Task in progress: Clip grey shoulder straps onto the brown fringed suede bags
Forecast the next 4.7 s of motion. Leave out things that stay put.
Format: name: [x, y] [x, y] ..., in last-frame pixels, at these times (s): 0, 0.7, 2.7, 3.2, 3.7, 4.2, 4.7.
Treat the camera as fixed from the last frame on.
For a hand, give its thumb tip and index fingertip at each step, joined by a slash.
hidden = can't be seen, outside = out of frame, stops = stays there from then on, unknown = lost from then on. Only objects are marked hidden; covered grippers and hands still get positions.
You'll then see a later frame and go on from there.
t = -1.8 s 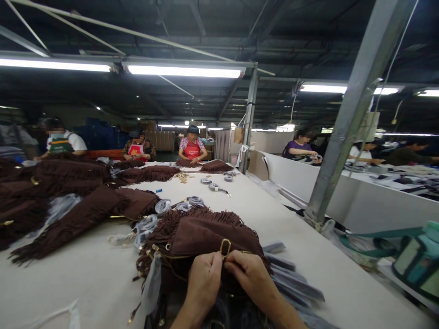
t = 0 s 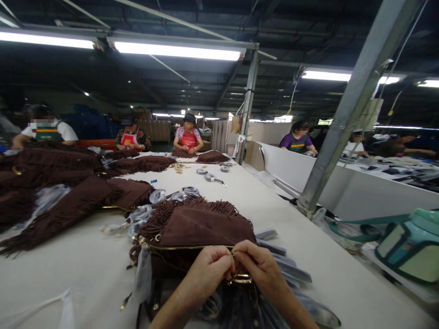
brown fringed suede bag: [204, 230] [205, 230] [209, 240] [211, 236] [211, 237] [210, 239] [205, 232]
left hand: [230, 264]/[232, 275] [229, 261]/[232, 274] [151, 298]/[167, 266] [186, 248]/[196, 224] [193, 266]/[188, 252] [188, 268]/[172, 279] [157, 249]/[140, 269]
right hand: [235, 252]/[234, 263] [232, 253]/[235, 269] [207, 254]/[204, 251] [188, 273]/[186, 252] [210, 251]/[213, 268] [193, 272]/[205, 290] [258, 248]/[257, 260]

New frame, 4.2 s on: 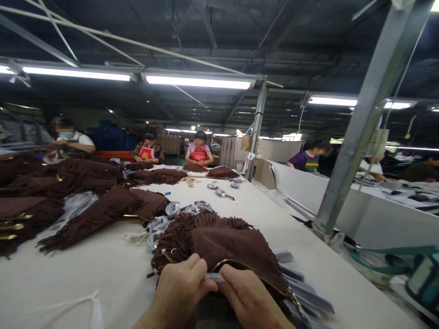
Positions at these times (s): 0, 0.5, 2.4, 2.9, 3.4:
brown fringed suede bag: [230, 251] [224, 245] [237, 222] stops
brown fringed suede bag: hidden hidden [225, 261] [206, 248] [194, 247]
left hand: [214, 275]/[199, 284] [187, 253]/[171, 271] [239, 313]/[235, 311] [175, 283]/[169, 286] [81, 318]/[93, 293]
right hand: [218, 279]/[229, 297] [276, 265]/[275, 278] unknown

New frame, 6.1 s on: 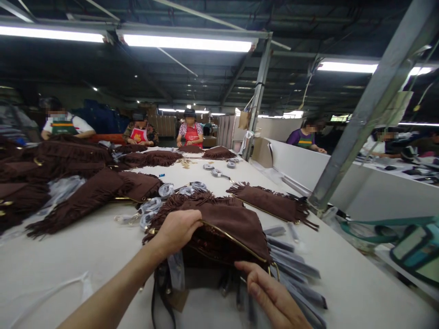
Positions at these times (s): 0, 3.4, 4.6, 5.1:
brown fringed suede bag: [219, 233] [206, 224] [210, 221] [212, 218]
grey strap with gold clasps: hidden [191, 222] [216, 235] [205, 228]
left hand: [199, 221]/[198, 226] [205, 185]/[203, 194] [221, 218]/[222, 223] [228, 223]/[237, 219]
right hand: [248, 281]/[248, 296] [237, 238]/[240, 246] [245, 221]/[246, 227] [240, 222]/[239, 226]

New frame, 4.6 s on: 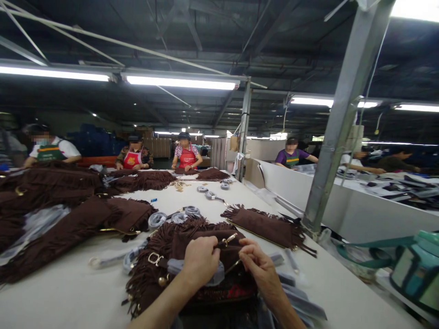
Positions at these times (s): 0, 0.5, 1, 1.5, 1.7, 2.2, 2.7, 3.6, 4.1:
grey strap with gold clasps: [209, 272] [198, 264] stops
left hand: [215, 250]/[216, 256] [222, 256]/[231, 251] [228, 243]/[232, 251] [238, 254]/[241, 259] [237, 254]/[243, 258] [237, 260]/[242, 247] [238, 263]/[244, 251] [237, 263]/[242, 251] [236, 268]/[247, 261]
right hand: [239, 253]/[241, 261] [234, 255]/[234, 259] [241, 253]/[245, 256] [248, 265]/[246, 261] [247, 268]/[243, 269] [249, 259]/[246, 266] [244, 256]/[243, 262] [241, 260]/[241, 262] [240, 263]/[243, 271]

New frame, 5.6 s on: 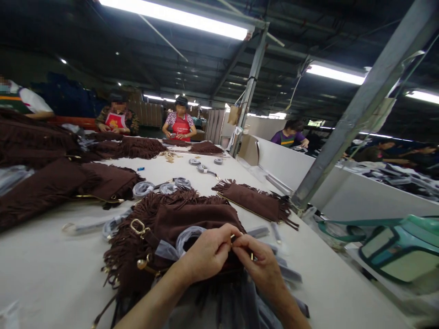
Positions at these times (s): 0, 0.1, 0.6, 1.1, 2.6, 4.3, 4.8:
brown fringed suede bag: [192, 227] [191, 225] [192, 224] [192, 223] [192, 223] [196, 246] [191, 239]
grey strap with gold clasps: [187, 240] [186, 240] [187, 239] [187, 238] [186, 239] [193, 307] [220, 231]
left hand: [227, 245]/[243, 244] [227, 245]/[243, 244] [226, 244]/[238, 242] [226, 243]/[237, 242] [225, 242]/[235, 241] [175, 224]/[171, 238] [178, 234]/[173, 250]
right hand: [234, 247]/[234, 254] [235, 247]/[235, 255] [235, 246]/[236, 254] [234, 247]/[234, 254] [233, 243]/[232, 248] [223, 323]/[206, 311] [226, 237]/[220, 229]

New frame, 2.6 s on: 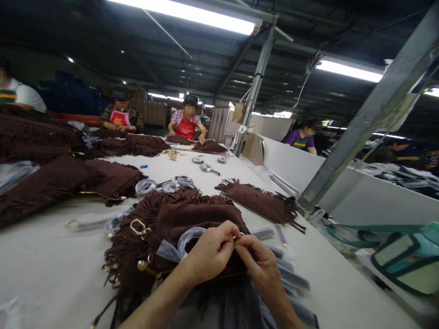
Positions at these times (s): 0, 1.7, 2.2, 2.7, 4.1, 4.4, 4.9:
brown fringed suede bag: [194, 224] [193, 263] [189, 249] [191, 244] [160, 289] [170, 258] [183, 213]
grey strap with gold clasps: [189, 240] [194, 314] [223, 233] hidden hidden hidden hidden
left hand: [229, 245]/[239, 245] [177, 225]/[173, 239] [180, 236]/[174, 253] [173, 235]/[164, 250] [150, 218]/[157, 224] [157, 185]/[162, 199] [126, 168]/[131, 180]
right hand: [237, 246]/[237, 251] outside/[209, 319] [230, 240]/[224, 230] [181, 237]/[178, 230] [163, 224]/[164, 229] [176, 193]/[183, 199] [253, 196]/[249, 198]

